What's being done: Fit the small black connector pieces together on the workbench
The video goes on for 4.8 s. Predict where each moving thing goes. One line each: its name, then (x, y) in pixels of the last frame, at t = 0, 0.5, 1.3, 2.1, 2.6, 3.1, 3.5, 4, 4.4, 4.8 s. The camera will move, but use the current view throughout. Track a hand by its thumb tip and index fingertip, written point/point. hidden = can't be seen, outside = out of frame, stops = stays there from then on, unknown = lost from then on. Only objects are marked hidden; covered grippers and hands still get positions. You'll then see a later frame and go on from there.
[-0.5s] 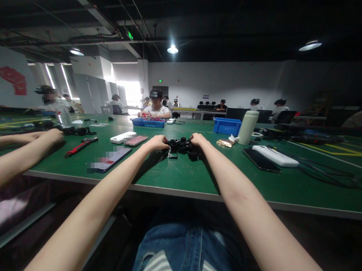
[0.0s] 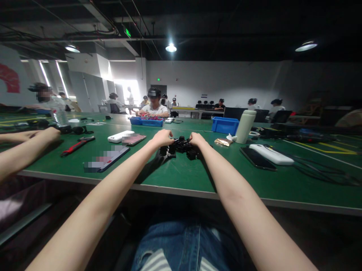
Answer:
small black connector piece: hidden (180, 129) (179, 138) (179, 135) (176, 137) (176, 138) (177, 137) (182, 134) (176, 132) (178, 130)
small black connector piece: hidden hidden hidden hidden hidden hidden hidden (188, 134) (196, 132) (196, 142)
left hand: (173, 141)/(172, 138) (175, 127)/(178, 129) (179, 132)/(184, 134) (179, 129)/(183, 131) (176, 130)/(182, 133) (176, 134)/(179, 134) (175, 134)/(180, 134) (181, 131)/(185, 133) (175, 127)/(178, 130) (178, 127)/(176, 128)
right hand: (190, 143)/(189, 140) (182, 130)/(186, 129) (179, 141)/(181, 136) (180, 140)/(180, 133) (180, 138)/(180, 134) (182, 134)/(182, 132) (187, 139)/(189, 134) (180, 140)/(180, 130) (187, 138)/(190, 130) (190, 143)/(193, 141)

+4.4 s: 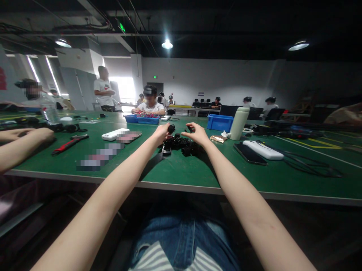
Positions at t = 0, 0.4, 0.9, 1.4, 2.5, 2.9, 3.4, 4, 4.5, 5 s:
small black connector piece: (171, 129) (173, 127) (153, 132) (155, 140) hidden hidden hidden hidden hidden hidden
small black connector piece: (191, 129) (191, 138) hidden hidden hidden hidden hidden hidden hidden hidden
small black connector piece: hidden hidden hidden hidden (175, 124) (175, 128) (169, 127) (174, 129) (175, 130) (170, 130)
small black connector piece: hidden hidden hidden hidden hidden hidden hidden hidden (180, 127) (196, 133)
left hand: (170, 123)/(173, 127) (173, 123)/(171, 124) (154, 136)/(153, 132) (156, 144)/(156, 145) (172, 124)/(174, 125) (175, 122)/(178, 127) (167, 123)/(172, 126) (175, 124)/(177, 128) (178, 125)/(177, 128) (173, 135)/(170, 130)
right hand: (182, 134)/(185, 126) (185, 139)/(188, 138) (181, 134)/(178, 130) (178, 137)/(176, 136) (178, 124)/(178, 121) (176, 126)/(178, 126) (180, 131)/(181, 129) (175, 127)/(174, 126) (176, 127)/(176, 124) (191, 135)/(194, 127)

